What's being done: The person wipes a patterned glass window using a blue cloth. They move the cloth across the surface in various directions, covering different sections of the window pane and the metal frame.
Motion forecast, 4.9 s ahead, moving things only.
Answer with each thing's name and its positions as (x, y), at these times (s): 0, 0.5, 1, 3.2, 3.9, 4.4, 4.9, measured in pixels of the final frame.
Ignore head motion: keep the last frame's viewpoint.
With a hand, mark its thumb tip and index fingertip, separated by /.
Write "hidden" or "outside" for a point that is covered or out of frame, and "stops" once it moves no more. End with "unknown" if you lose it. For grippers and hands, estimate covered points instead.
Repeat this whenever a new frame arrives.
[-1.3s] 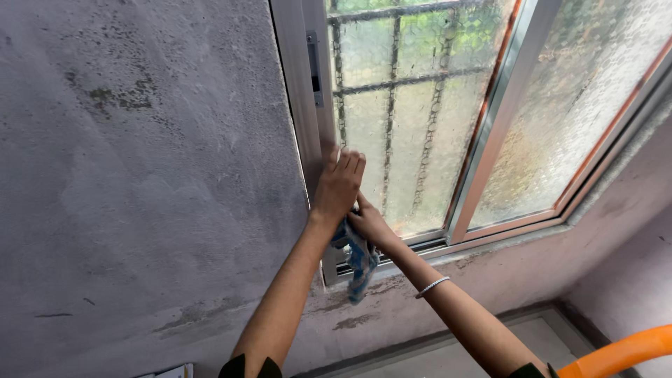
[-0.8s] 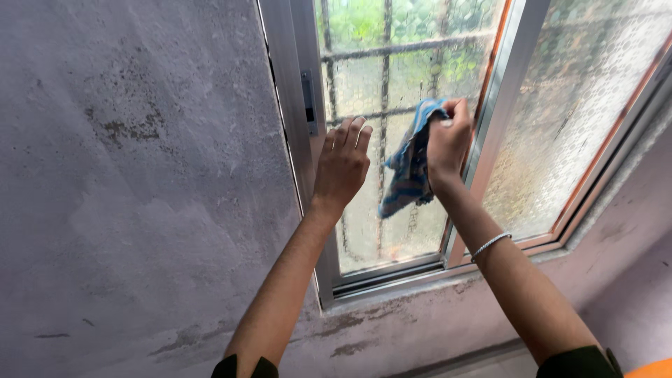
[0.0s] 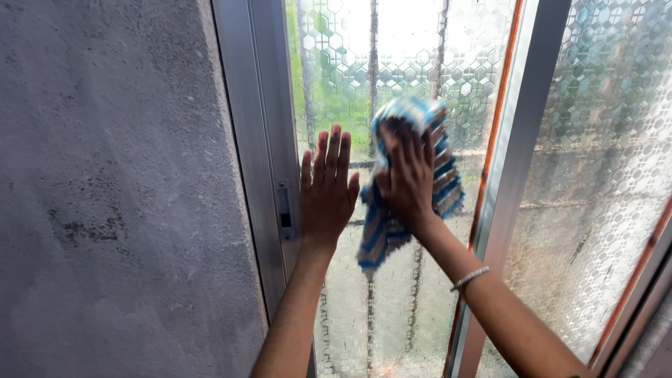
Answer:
blue striped cloth: (410, 178) (405, 171) (349, 163) hidden hidden (454, 30) (410, 70)
left hand: (358, 172)/(345, 135) (358, 172)/(346, 135) (327, 156)/(303, 124) unknown
right hand: (391, 164)/(400, 128) (372, 152)/(374, 115) (318, 150)/(314, 120) unknown

